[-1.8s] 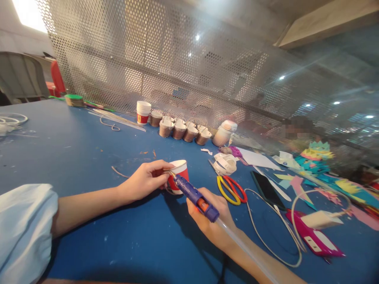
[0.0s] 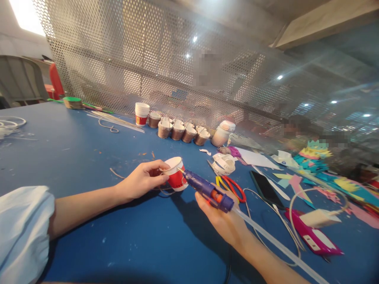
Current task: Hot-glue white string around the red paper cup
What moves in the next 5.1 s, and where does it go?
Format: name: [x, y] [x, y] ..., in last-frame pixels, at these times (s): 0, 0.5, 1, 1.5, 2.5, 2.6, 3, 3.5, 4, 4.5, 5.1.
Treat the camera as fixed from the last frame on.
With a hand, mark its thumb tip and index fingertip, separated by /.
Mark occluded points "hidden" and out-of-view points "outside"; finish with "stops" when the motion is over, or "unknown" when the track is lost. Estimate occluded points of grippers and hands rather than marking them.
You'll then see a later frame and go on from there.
red paper cup: [176, 174] [177, 176] [177, 172] [174, 172] [171, 177] [172, 177] [172, 179] [172, 180] [171, 182] [176, 183] [173, 182]
purple hot glue gun: [208, 192] [210, 191] [205, 169] stops
piece of white string: [163, 194] [164, 195] [165, 194] [159, 197] [112, 176] [113, 176] [112, 176] [113, 177] [112, 177] [164, 197] [112, 178]
left hand: [173, 177]/[170, 176] [173, 177]/[168, 178] [170, 176]/[172, 171] [169, 171]/[171, 172] [167, 177]/[171, 180] [167, 177]/[171, 180] [167, 177]/[170, 182] [169, 177]/[168, 184] [169, 177]/[173, 182] [168, 178]/[170, 183] [171, 181]/[172, 186]
right hand: [198, 193]/[205, 205] [199, 193]/[206, 205] [200, 170]/[198, 175] [213, 185]/[222, 193] [178, 176]/[179, 183] [180, 176]/[180, 184] [183, 174]/[184, 182] [184, 175]/[187, 182] [184, 176]/[185, 184] [188, 176]/[187, 183] [178, 183]/[181, 188]

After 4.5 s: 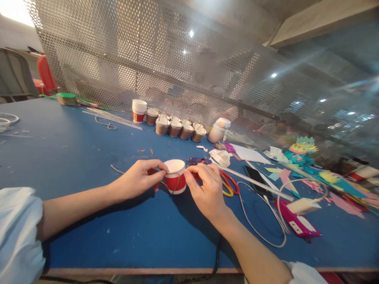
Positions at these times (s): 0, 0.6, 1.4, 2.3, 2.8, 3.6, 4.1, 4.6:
red paper cup: [175, 177] [172, 176] [173, 178] [165, 161] stops
piece of white string: [167, 188] [119, 171] [120, 172] [157, 185] [145, 179] stops
left hand: [168, 173]/[169, 177] [171, 176]/[172, 180] [171, 179]/[172, 185] [160, 165]/[165, 164] [149, 152]/[156, 141] [106, 130]/[89, 120] [118, 134]/[100, 121] [129, 127]/[119, 102]
right hand: [187, 171]/[186, 177] [178, 177]/[180, 181] [186, 176]/[184, 185] [187, 169]/[183, 175] [179, 175]/[175, 179] [178, 174]/[178, 178] [166, 176]/[163, 156] [182, 130]/[188, 123]

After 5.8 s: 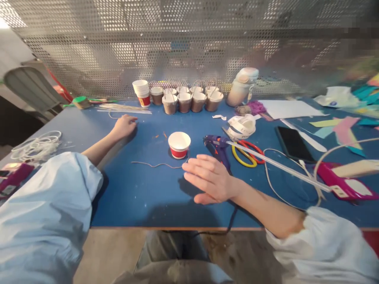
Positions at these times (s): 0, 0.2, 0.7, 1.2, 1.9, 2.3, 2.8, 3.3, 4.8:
purple hot glue gun: [218, 148] [218, 148] [218, 148] [218, 148] [218, 148] [218, 148] [219, 148] [222, 141] [207, 163]
piece of white string: [162, 165] [162, 165] [162, 165] [162, 165] [162, 165] [162, 165] [162, 165] [176, 167] [180, 169]
left hand: [135, 124]/[138, 120] [140, 124]/[144, 120] [139, 128]/[142, 126] [135, 129]/[135, 131] [62, 144]/[67, 144] [174, 158]/[182, 149] [178, 151]/[181, 154] [178, 145]/[179, 148] [180, 152]/[178, 156]
right hand: [195, 204]/[184, 179] [198, 202]/[186, 177] [196, 202]/[184, 178] [195, 194]/[186, 173] [194, 192]/[184, 176] [208, 177]/[206, 178] [220, 152]/[228, 155] [215, 150]/[211, 153] [203, 169]/[207, 172]

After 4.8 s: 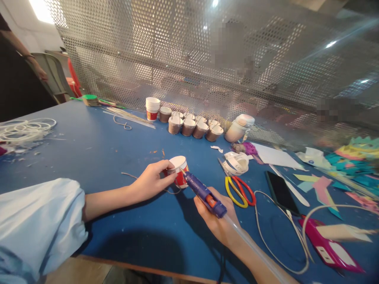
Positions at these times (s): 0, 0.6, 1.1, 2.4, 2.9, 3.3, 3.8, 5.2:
red paper cup: [180, 171] [181, 173] [182, 176] [181, 175] [181, 175] [181, 175] [182, 179] [182, 175]
purple hot glue gun: [205, 195] [208, 193] [213, 191] [213, 191] [212, 192] [207, 197] [225, 182] [216, 187]
right hand: [196, 198]/[200, 204] [199, 195]/[204, 205] [201, 194]/[208, 205] [202, 195]/[208, 207] [201, 196]/[208, 209] [196, 200]/[205, 212] [213, 182]/[215, 201] [205, 190]/[214, 211]

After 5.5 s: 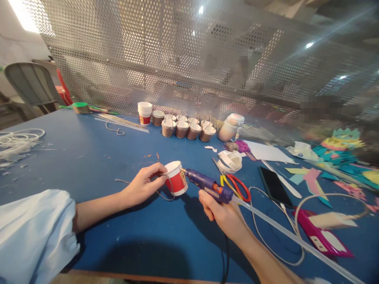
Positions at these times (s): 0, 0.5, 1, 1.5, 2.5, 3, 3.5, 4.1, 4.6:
red paper cup: [175, 178] [176, 179] [175, 179] [171, 173] [167, 174] [167, 178] [166, 181] [171, 178] [170, 177]
purple hot glue gun: [210, 187] [211, 185] [212, 178] [204, 173] [197, 169] stops
piece of white string: [163, 197] [163, 197] [162, 196] [161, 196] [160, 196] [162, 197] [118, 181] [157, 196] [159, 196]
right hand: [199, 190]/[210, 212] [201, 188]/[210, 211] [204, 179]/[209, 199] [202, 172]/[202, 175] [173, 176]/[173, 181] [178, 176]/[177, 183] [178, 177]/[177, 183] [181, 174]/[180, 174] [182, 174]/[181, 180]

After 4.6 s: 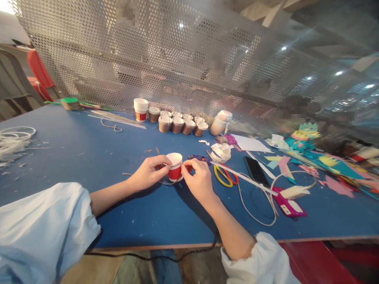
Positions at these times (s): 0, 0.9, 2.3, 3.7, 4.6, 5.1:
red paper cup: [174, 167] [173, 170] [176, 172] [169, 154] [171, 156] [171, 161]
purple hot glue gun: [198, 159] [198, 159] [198, 159] [195, 159] [196, 171] [195, 174]
left hand: [169, 166]/[171, 171] [170, 168]/[173, 172] [173, 169]/[173, 172] [164, 157]/[161, 159] [165, 160]/[164, 162] [167, 162]/[165, 165]
right hand: [184, 165]/[183, 169] [184, 166]/[183, 171] [183, 167]/[182, 173] [193, 161]/[193, 162] [188, 177]/[188, 179] [187, 179]/[187, 181]

